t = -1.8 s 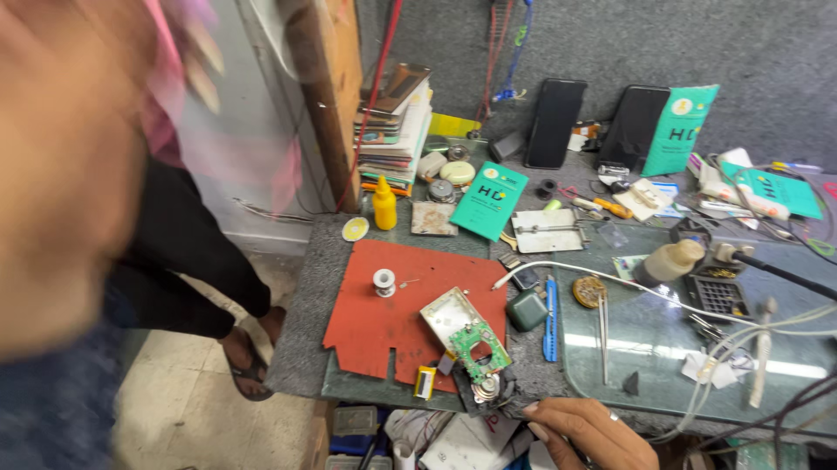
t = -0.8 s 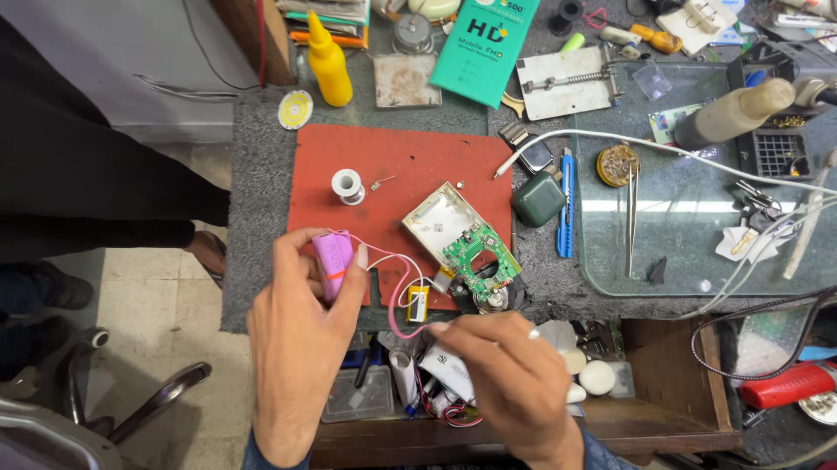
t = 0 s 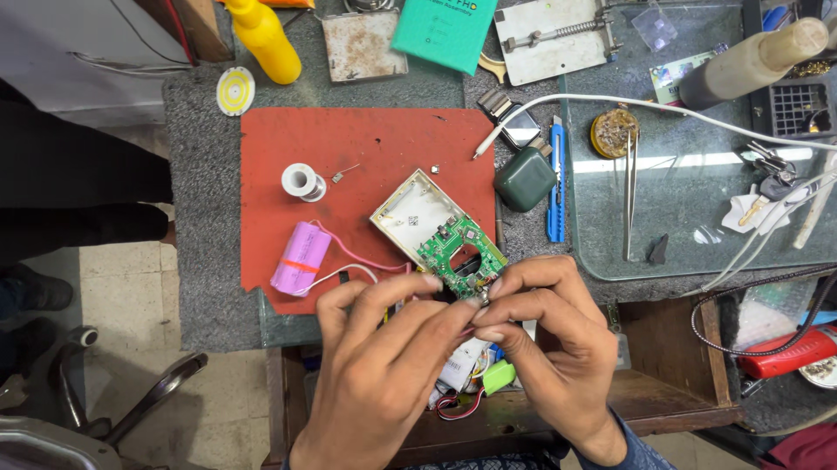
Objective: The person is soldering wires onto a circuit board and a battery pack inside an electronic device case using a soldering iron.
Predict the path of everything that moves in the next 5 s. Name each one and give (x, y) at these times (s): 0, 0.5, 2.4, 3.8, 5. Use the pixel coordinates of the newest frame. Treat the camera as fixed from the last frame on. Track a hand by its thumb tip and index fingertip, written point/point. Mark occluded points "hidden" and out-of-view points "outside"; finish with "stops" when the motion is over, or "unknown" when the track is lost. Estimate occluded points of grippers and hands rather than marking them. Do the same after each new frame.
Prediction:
left hand: (459, 341)/(463, 297) (452, 331)/(449, 309) (427, 306)/(407, 263) (427, 304)/(413, 271) (424, 301)/(424, 267)
right hand: (480, 324)/(488, 311) (467, 314)/(480, 305) outside (504, 327)/(518, 303) (483, 317)/(495, 299)

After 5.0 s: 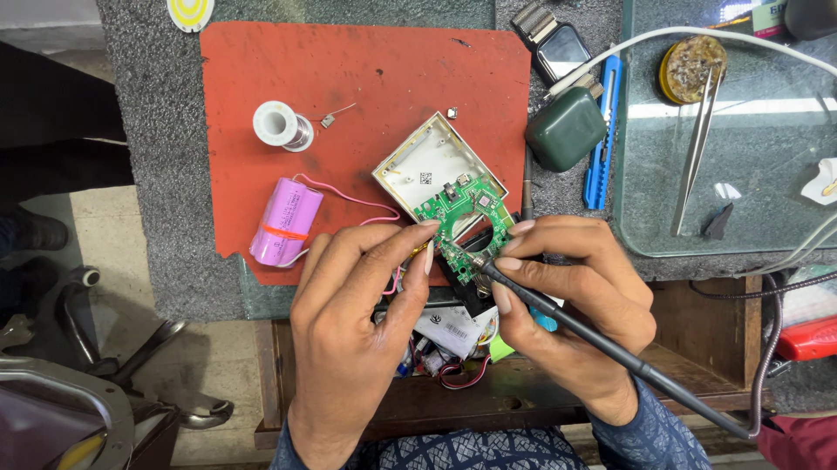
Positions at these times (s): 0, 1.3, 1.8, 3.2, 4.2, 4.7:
black soldering iron: (602, 342) (599, 332) (596, 333) (619, 335) (576, 339) (584, 335)
left hand: (426, 262)/(427, 222) (424, 265)/(427, 222) (424, 265)/(427, 222) (374, 185)/(274, 102) (443, 331)/(439, 302) (433, 293)/(422, 278)
right hand: (497, 281)/(514, 263) (497, 276)/(517, 253) (492, 276)/(512, 253) (540, 286)/(557, 257) (489, 316)/(518, 300) (507, 287)/(524, 265)

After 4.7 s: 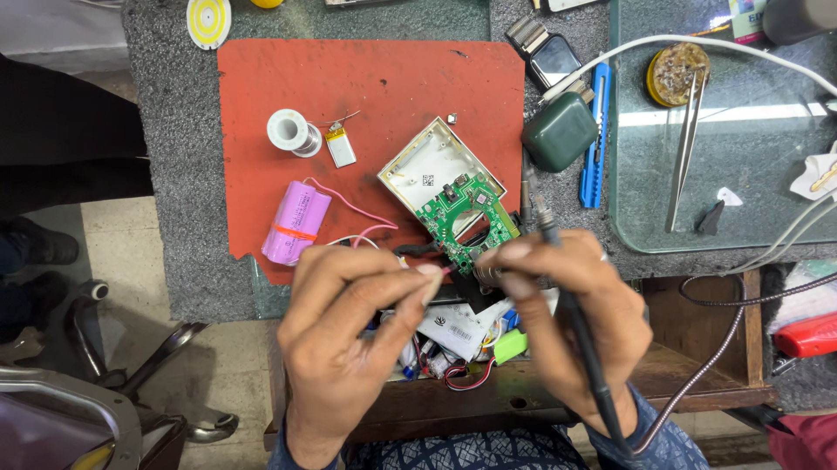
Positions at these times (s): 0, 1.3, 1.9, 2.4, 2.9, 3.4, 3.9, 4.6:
black soldering iron: (575, 320) (602, 334) (595, 328) (588, 325) (588, 325) (598, 325) (589, 328) (582, 333)
left hand: (432, 285)/(421, 268) (419, 259)/(413, 244) (426, 268)/(423, 246) stops

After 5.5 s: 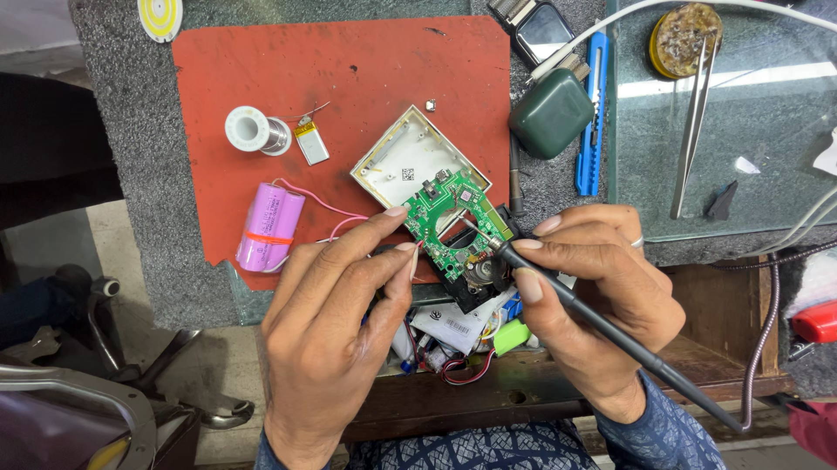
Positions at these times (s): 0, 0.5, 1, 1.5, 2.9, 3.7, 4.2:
black soldering iron: (602, 325) (600, 323) (608, 322) (536, 371) (668, 324) (734, 174) (550, 99)
round yellow flux tin: (685, 40) (685, 40) (685, 40) (685, 40) (685, 40) (591, 83) (339, 79)
left hand: (408, 267)/(400, 246) (418, 272)/(400, 241) (360, 323)/(309, 305) (330, 318)/(299, 304) (397, 316)/(376, 311) (333, 216)/(311, 199) (346, 118)/(323, 107)
right hand: (520, 267)/(534, 245) (532, 269)/(549, 251) (566, 275)/(575, 242) (444, 351)/(460, 334) (556, 217)/(616, 191) (607, 122)/(703, 63) (463, 32)/outside

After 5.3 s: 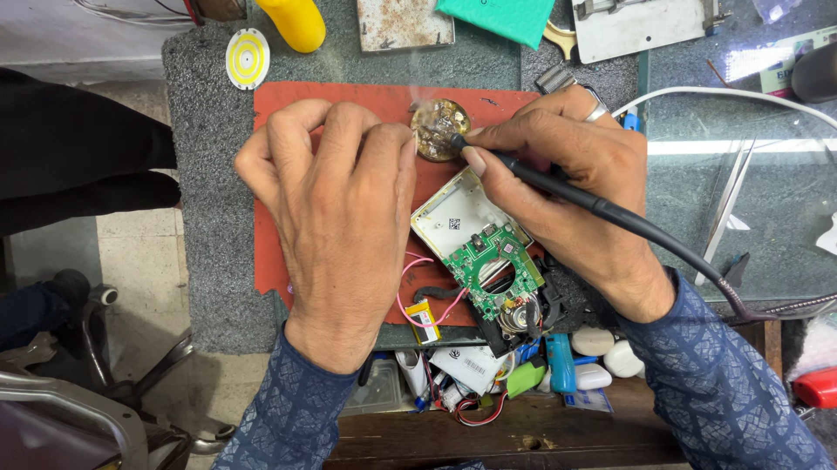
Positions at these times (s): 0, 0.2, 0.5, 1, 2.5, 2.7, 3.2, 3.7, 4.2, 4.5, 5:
black soldering iron: (573, 195) (572, 194) (572, 192) (564, 185) (535, 177) (534, 177) (531, 178) (529, 180) (530, 182) (532, 184) (582, 190)
left hand: (416, 156)/(399, 147) (411, 153)/(399, 147) (409, 156)/(400, 148) (388, 176)/(369, 173) (388, 179)/(371, 181) (387, 180)/(373, 180) (382, 184)/(366, 181) (387, 192)/(368, 173) (388, 190)/(367, 175) (386, 187)/(366, 179) (388, 193)/(374, 179)
right hand: (472, 159)/(482, 141) (470, 157)/(484, 144) (471, 155)/(481, 137) (455, 157)/(471, 154) (435, 165)/(447, 153) (435, 159)/(448, 150) (432, 164)/(446, 158) (428, 166)/(442, 160) (431, 168)/(449, 164) (432, 164)/(449, 164) (461, 159)/(479, 151)

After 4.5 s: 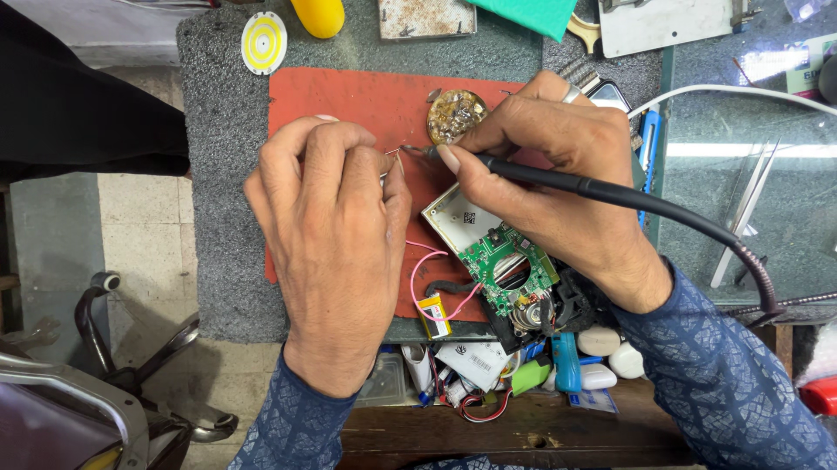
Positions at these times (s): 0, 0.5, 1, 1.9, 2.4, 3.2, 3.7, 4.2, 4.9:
black soldering iron: (549, 179) (600, 186) (713, 316) (645, 369) (643, 365) (642, 370) (651, 366) (732, 370) outside
left hand: (401, 178)/(381, 170) (402, 185)/(389, 170) (449, 258)/(442, 238) (480, 289)/(481, 256) (478, 287)/(481, 259) (478, 285)/(479, 256) (477, 287)/(481, 254) (475, 290)/(477, 251) (423, 290)/(405, 237)
right hand: (448, 156)/(465, 157) (478, 151)/(496, 144) (644, 262)/(679, 247) (547, 309)/(572, 297) (540, 308)/(562, 293) (536, 306)/(556, 291) (550, 310)/(570, 293) (672, 309)/(697, 297) outside

